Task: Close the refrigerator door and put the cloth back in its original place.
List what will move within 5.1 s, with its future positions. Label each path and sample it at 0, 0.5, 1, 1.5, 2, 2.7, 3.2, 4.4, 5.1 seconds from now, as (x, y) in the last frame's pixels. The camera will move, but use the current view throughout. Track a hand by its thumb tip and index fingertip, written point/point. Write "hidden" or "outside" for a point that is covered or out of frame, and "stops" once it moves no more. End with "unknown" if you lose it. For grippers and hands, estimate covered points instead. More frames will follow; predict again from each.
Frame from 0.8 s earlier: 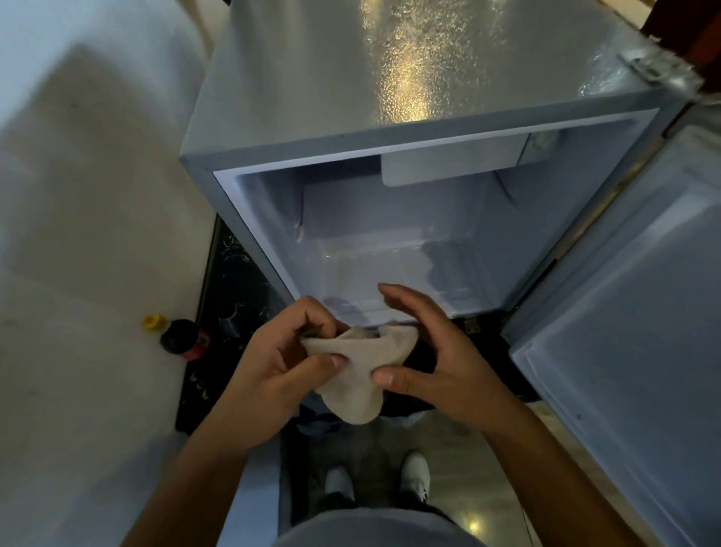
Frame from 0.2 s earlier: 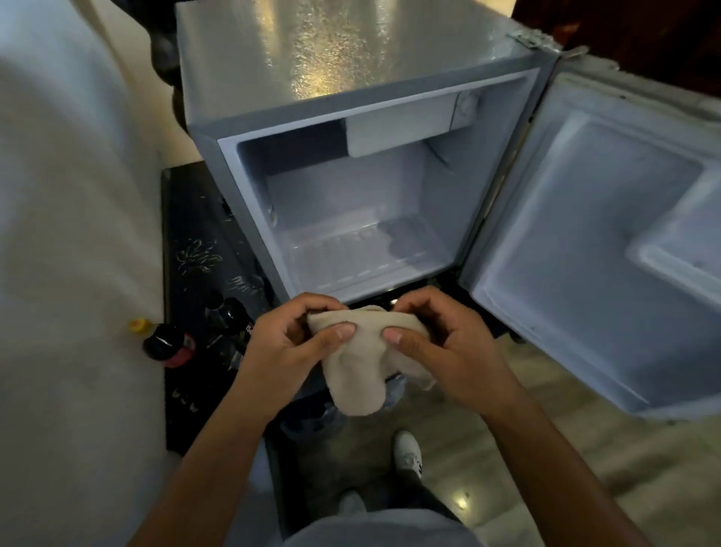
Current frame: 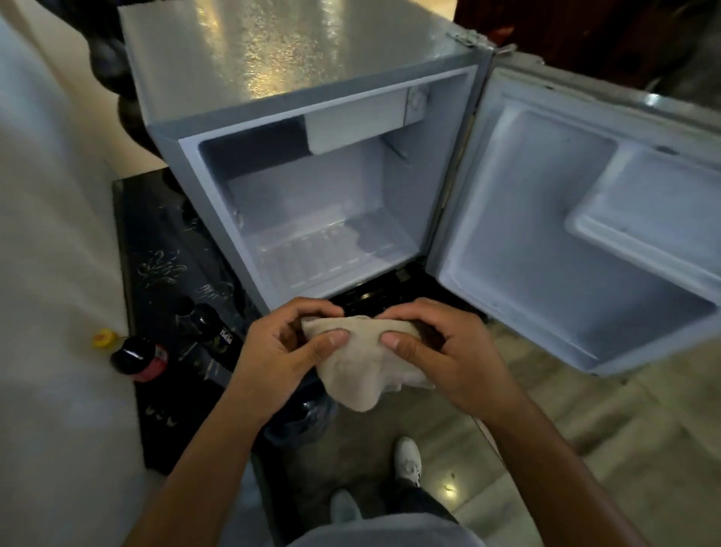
beige cloth: (363, 360) (542, 396) outside outside outside (365, 526) (236, 504) (228, 472) (445, 446)
gray mini refrigerator door: (580, 220) (580, 220) (580, 220) (562, 232) (545, 250) (427, 262) (397, 226) (363, 202) (326, 208)
left hand: (342, 337)/(342, 315) (517, 368)/(535, 366) outside outside outside (302, 502)/(304, 458) (157, 481)/(175, 445) (154, 440)/(174, 422) (427, 402)/(435, 380)
right hand: (388, 337)/(379, 318) (582, 382)/(575, 349) outside outside outside (529, 387)/(495, 331) (306, 292)/(270, 239) (161, 196)/(171, 129) (455, 443)/(443, 423)

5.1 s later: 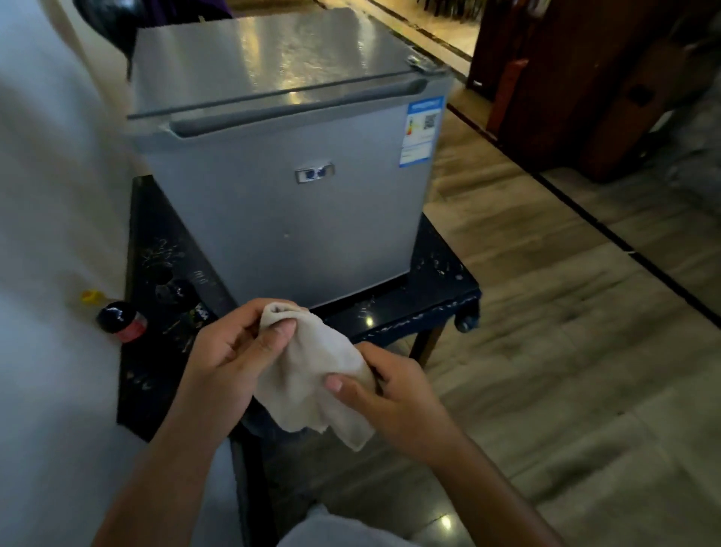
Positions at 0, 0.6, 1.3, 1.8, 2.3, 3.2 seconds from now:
beige cloth: (313, 374) (570, 403) (544, 255) (477, 225) (448, 242) (436, 252)
left hand: (288, 327)/(306, 317) (545, 362)/(556, 355) (517, 244)/(526, 237) (458, 224)/(464, 215) (430, 234)/(430, 235) (433, 256)/(413, 243)
right hand: (329, 377)/(329, 367) (605, 405)/(587, 380) (568, 257)/(568, 244) (495, 225)/(493, 219) (450, 229)/(448, 229) (443, 241)/(433, 232)

